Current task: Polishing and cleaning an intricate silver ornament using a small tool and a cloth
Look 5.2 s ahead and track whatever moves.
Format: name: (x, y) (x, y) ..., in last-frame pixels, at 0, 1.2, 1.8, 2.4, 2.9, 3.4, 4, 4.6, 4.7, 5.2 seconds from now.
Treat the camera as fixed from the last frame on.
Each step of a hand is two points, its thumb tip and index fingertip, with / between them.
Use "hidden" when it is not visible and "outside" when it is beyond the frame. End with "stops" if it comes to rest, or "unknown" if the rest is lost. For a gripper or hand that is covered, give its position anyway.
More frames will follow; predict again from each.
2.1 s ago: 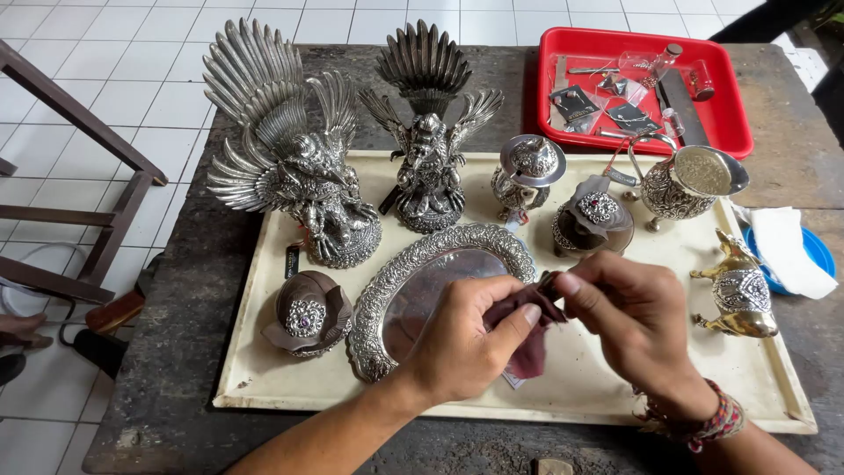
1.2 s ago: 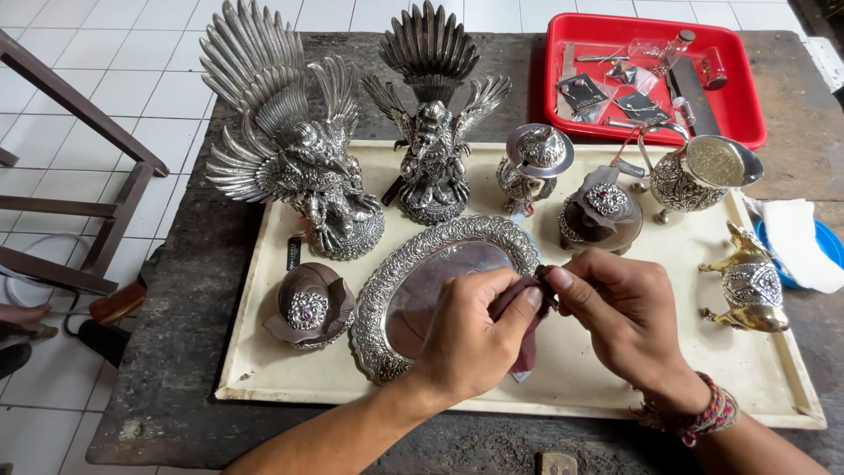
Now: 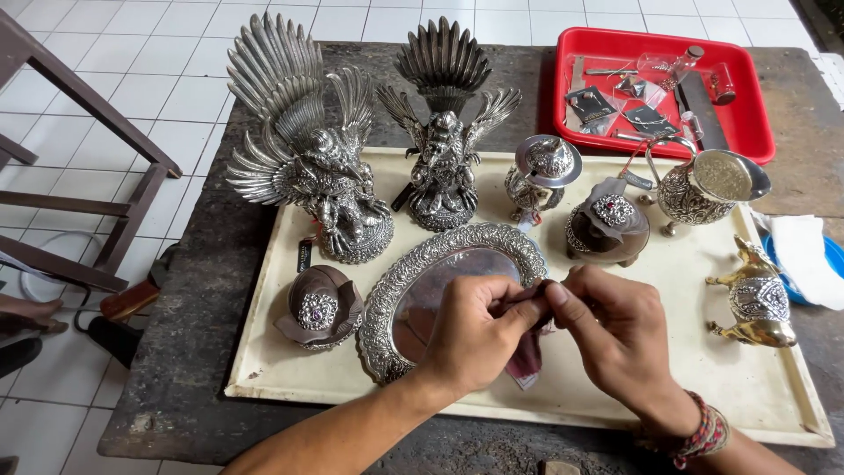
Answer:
maroon polishing cloth: (525, 340) (536, 330) (515, 261) (488, 258) (509, 269) (520, 286) (521, 305) (522, 310) (536, 301) (544, 287)
small silver utensil: (543, 290) (539, 282) (509, 290) (521, 287) (553, 271) (563, 274) (560, 280) (565, 282) (577, 276) (577, 267)
left hand: (551, 294)/(537, 330) (541, 295)/(541, 310) (490, 253)/(496, 243) (490, 237)/(493, 244) (490, 260)/(520, 245) (505, 281)/(536, 261) (531, 285)/(523, 303) (538, 290)/(525, 300) (538, 299)/(556, 303) (541, 303)/(567, 271)
right hand: (552, 289)/(557, 319) (552, 285)/(553, 302) (510, 314)/(518, 339) (533, 316)/(547, 352) (583, 277)/(590, 314) (597, 259)/(603, 302) (590, 260)/(595, 298) (597, 260)/(602, 302) (623, 248)/(621, 291) (620, 241)/(618, 287)

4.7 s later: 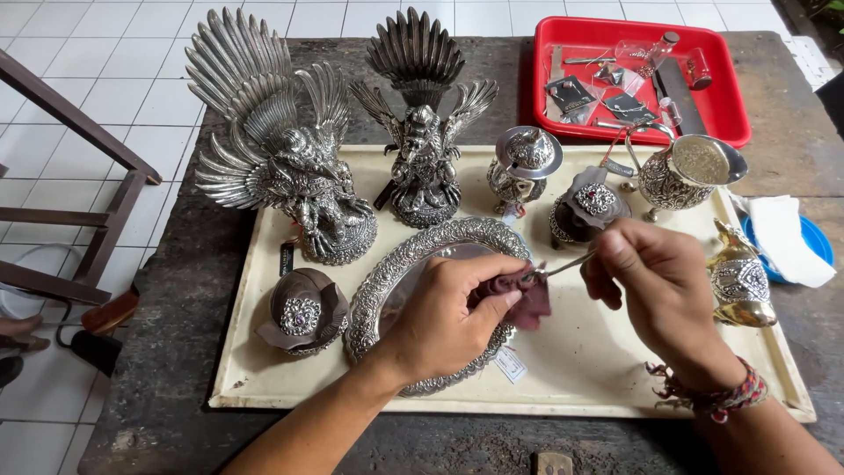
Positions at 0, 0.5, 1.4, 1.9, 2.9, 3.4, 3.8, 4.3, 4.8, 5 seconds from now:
maroon polishing cloth: (521, 296) (528, 281) (511, 286) (508, 289) (505, 294) (507, 277) (501, 288) (518, 292) (519, 336) (525, 330)
small silver utensil: (561, 268) (561, 259) (553, 274) (550, 265) (550, 272) (553, 276) (546, 274) (549, 271) (544, 299) (556, 288)
left hand: (523, 293)/(540, 296) (524, 297)/(551, 263) (529, 280)/(494, 293) (508, 277)/(514, 280) (522, 285)/(503, 288) (535, 284)/(476, 291) (513, 278)/(499, 289) (509, 283)/(523, 266) (547, 313)/(526, 334) (551, 315)/(547, 310)
right hand: (605, 238)/(605, 281) (602, 231)/(602, 277) (576, 254)/(581, 305) (591, 235)/(597, 293) (586, 248)/(591, 297) (570, 259)/(573, 310) (580, 249)/(584, 306) (592, 246)/(589, 290) (555, 274)/(572, 315) (577, 259)/(590, 304)

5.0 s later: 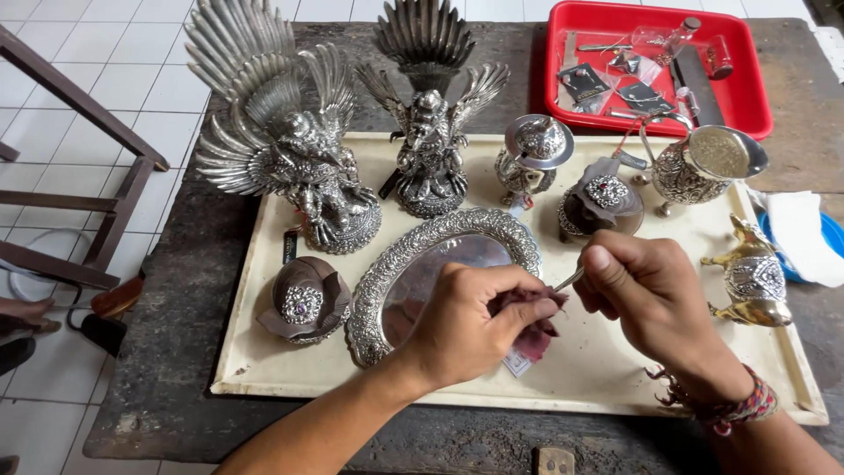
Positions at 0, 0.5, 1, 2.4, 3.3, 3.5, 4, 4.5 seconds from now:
maroon polishing cloth: (531, 325) (520, 316) (519, 316) (523, 303) (520, 291) (530, 274) (502, 244) (534, 258)
small silver utensil: (564, 282) (565, 275) (556, 280) (557, 275) (556, 266) (580, 250) (510, 278) (520, 299)
left hand: (559, 309)/(555, 304) (535, 293)/(538, 286) (539, 299)/(539, 313) (547, 294)/(524, 296) (529, 275)/(520, 279) (525, 273)/(529, 248) (498, 238)/(505, 221) (520, 254)/(512, 295)
right hand: (588, 253)/(600, 299) (601, 239)/(607, 284) (584, 247)/(593, 294) (589, 245)/(600, 295) (599, 237)/(608, 289) (629, 222)/(637, 272) (510, 295)/(532, 335) (507, 301)/(535, 344)

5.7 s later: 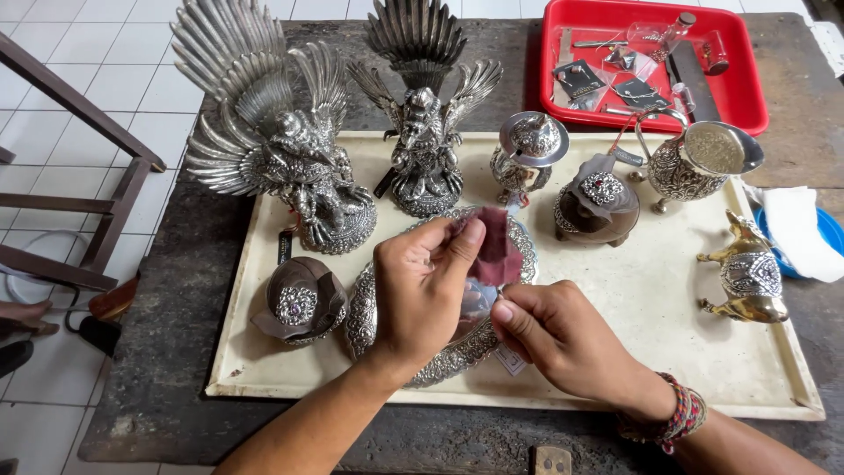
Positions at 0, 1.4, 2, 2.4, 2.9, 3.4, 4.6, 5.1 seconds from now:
maroon polishing cloth: (492, 247) (489, 239) (497, 249) (503, 265) (536, 311) (534, 317) (509, 294) (506, 293)
small silver utensil: (500, 292) (499, 279) (503, 286) (490, 216) (562, 273) (567, 271) (529, 263) (523, 264)
left hand: (480, 225)/(497, 241) (461, 217)/(473, 264) (488, 238)/(498, 240) (501, 247)/(514, 239) (552, 302)/(537, 329) (548, 304)/(537, 329) (521, 276)/(510, 303) (518, 272)/(514, 289)
right hand: (493, 306)/(520, 348) (499, 298)/(519, 344) (496, 298)/(516, 341) (517, 316)/(553, 345) (577, 251)/(584, 275) (587, 235)/(587, 255) (538, 266)/(517, 274) (538, 270)/(515, 281)

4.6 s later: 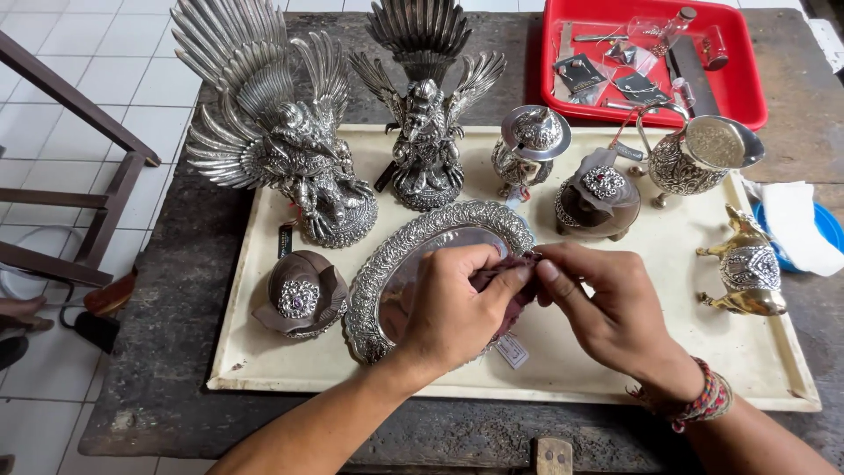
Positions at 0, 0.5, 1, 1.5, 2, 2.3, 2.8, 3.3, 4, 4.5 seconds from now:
maroon polishing cloth: (512, 288) (508, 287) (514, 287) (509, 286) (512, 294) (511, 292) (494, 233) (473, 222) (483, 246) (503, 251)
small silver utensil: (531, 257) (525, 258) (529, 258) (526, 262) (532, 263) (530, 267) (494, 273) (509, 259) (536, 259) (541, 258)
left hand: (523, 270)/(513, 297) (520, 266)/(516, 283) (520, 274)/(532, 284) (522, 268)/(513, 294) (517, 285)/(527, 296) (524, 268)/(520, 289) (479, 230)/(485, 212) (477, 219)/(464, 188) (503, 266)/(484, 196) (496, 259)/(522, 223)
right hand: (541, 260)/(519, 268) (540, 264)/(517, 275) (546, 259)/(526, 265) (539, 267)/(519, 277) (548, 253)/(533, 267) (548, 267)/(532, 286) (503, 297)/(497, 285) (524, 288)/(544, 321) (564, 260)/(577, 288) (568, 257)/(584, 287)

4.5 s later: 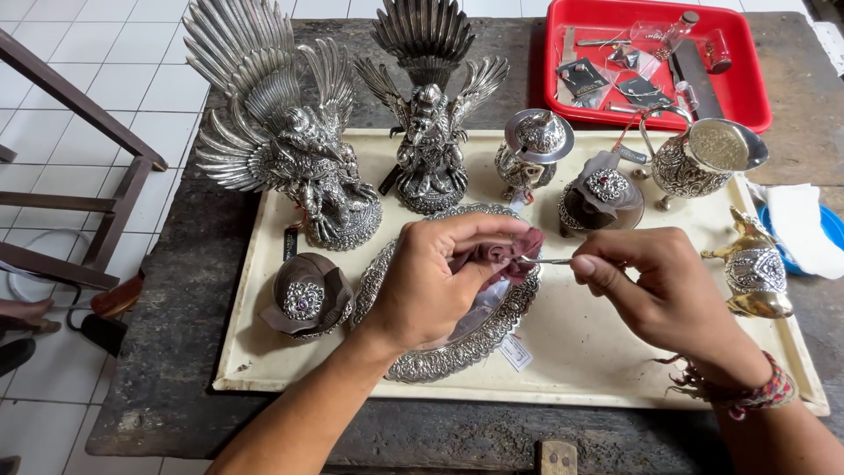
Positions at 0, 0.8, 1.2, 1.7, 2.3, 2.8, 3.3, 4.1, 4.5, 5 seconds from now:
maroon polishing cloth: (508, 253) (495, 258) (521, 282) (518, 297) (534, 306) (543, 325) (503, 254) (507, 258) (495, 255) (450, 232)
small silver utensil: (546, 261) (538, 267) (549, 275) (538, 289) (540, 285) (561, 286) (484, 240) (515, 251) (521, 260) (499, 262)
left hand: (501, 261)/(527, 225) (519, 270)/(514, 232) (535, 289)/(542, 265) (543, 298)/(541, 290) (547, 296)/(542, 313) (563, 314)/(566, 338) (492, 224)/(513, 230) (506, 241)/(509, 241) (497, 228)/(520, 249) (444, 200)/(471, 208)
right hand: (573, 260)/(589, 290) (557, 265)/(578, 294) (559, 270)/(567, 283) (534, 291)/(543, 302) (549, 281)/(553, 293) (568, 264)/(584, 288) (559, 284)/(585, 317) (531, 282)/(541, 336) (531, 279)/(539, 334) (529, 290)/(544, 341)

